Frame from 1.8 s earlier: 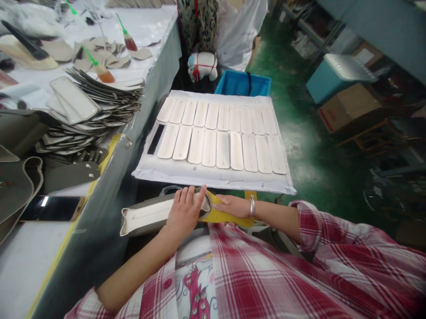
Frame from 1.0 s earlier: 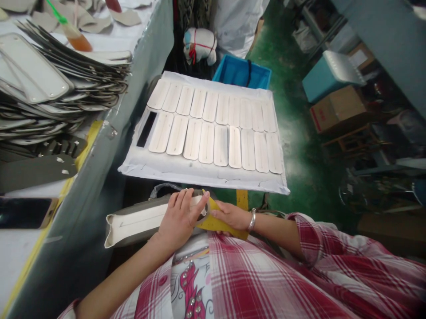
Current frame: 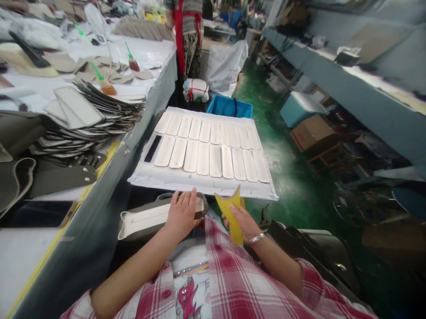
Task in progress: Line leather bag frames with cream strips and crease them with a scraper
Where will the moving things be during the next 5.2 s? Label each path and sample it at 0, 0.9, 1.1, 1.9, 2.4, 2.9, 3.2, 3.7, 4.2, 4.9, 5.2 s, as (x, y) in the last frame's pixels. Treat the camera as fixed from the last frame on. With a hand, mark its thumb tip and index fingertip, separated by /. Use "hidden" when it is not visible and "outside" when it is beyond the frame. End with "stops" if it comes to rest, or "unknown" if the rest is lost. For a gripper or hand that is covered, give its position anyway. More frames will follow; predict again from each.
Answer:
yellow scraper: (232, 213) (219, 218) (220, 221) (194, 205) (228, 184) (212, 182) (216, 176) (221, 185) (199, 187) (137, 196) (122, 203)
left hand: (200, 214)/(196, 189) (203, 217)/(195, 192) (202, 217)/(195, 192) (201, 214)/(196, 192) (199, 218)/(195, 194) (200, 215)/(197, 194) (201, 216)/(198, 193) (200, 217)/(195, 193) (166, 223)/(158, 201) (80, 225)/(115, 207) (92, 223)/(118, 211)
right hand: (225, 203)/(223, 209) (217, 223)/(216, 225) (218, 223)/(221, 228) (205, 209)/(211, 204) (214, 186)/(216, 189) (201, 181)/(201, 186) (206, 172)/(204, 178) (210, 182)/(207, 187) (194, 181)/(191, 191) (114, 200)/(132, 195) (95, 213)/(118, 206)

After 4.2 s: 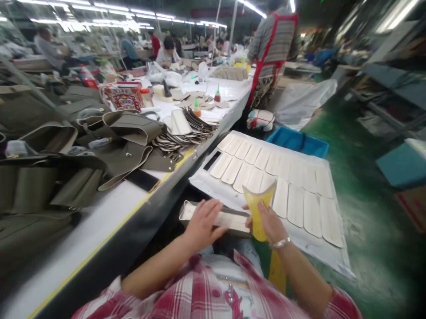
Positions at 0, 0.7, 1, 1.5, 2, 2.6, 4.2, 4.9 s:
yellow scraper: (258, 208) (200, 194) (190, 194) (196, 197) (212, 201) (211, 234) (181, 231) (190, 225)
left hand: (220, 225)/(219, 204) (166, 197)/(184, 195) (171, 199)/(183, 199) (178, 206)/(184, 203) (182, 199)/(191, 201) (190, 203)/(195, 203) (179, 200)/(191, 199) (190, 201)/(192, 200)
right hand: (256, 201)/(247, 209) (187, 190)/(196, 192) (175, 193)/(185, 195) (180, 198)/(189, 200) (197, 196)/(208, 199) (207, 222)/(210, 227) (183, 225)/(182, 230) (188, 221)/(185, 227)

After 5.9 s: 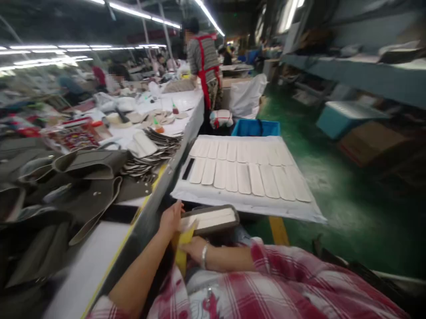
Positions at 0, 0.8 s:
left hand: (177, 205)/(180, 208) (173, 222)/(177, 216)

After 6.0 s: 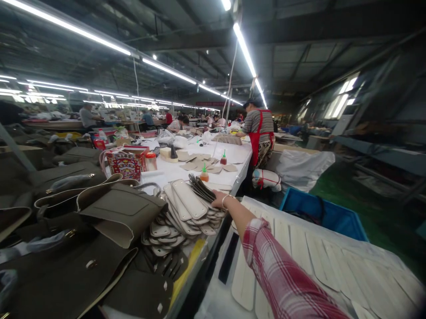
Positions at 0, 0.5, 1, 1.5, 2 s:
thick stack of olive and cream panels: (203, 190) (202, 190) (186, 162) hidden hidden
right hand: (212, 206)/(212, 191) (210, 202)/(211, 196) (199, 180)/(198, 170) outside unknown

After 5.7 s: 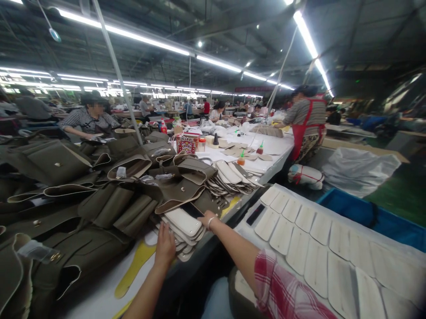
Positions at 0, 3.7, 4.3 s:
thick stack of olive and cream panels: (183, 230) (174, 226) (174, 226)
small bunch of cream-backed panels: (227, 172) (225, 170) (231, 160)

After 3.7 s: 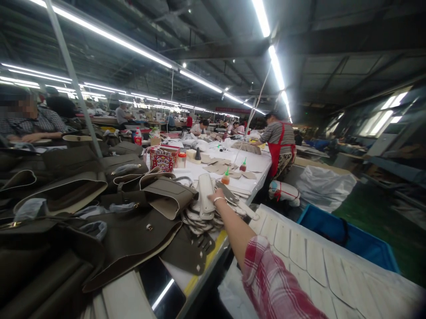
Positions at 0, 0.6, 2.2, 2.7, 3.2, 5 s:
small bunch of cream-backed panels: (207, 194) (219, 192) hidden (135, 304) stops
single olive leather base panel: (226, 191) hidden (231, 195) (247, 199) outside outside
right hand: (210, 196)/(215, 191) (223, 212)/(217, 188) (254, 216)/(250, 212) (257, 191)/(255, 192) unknown

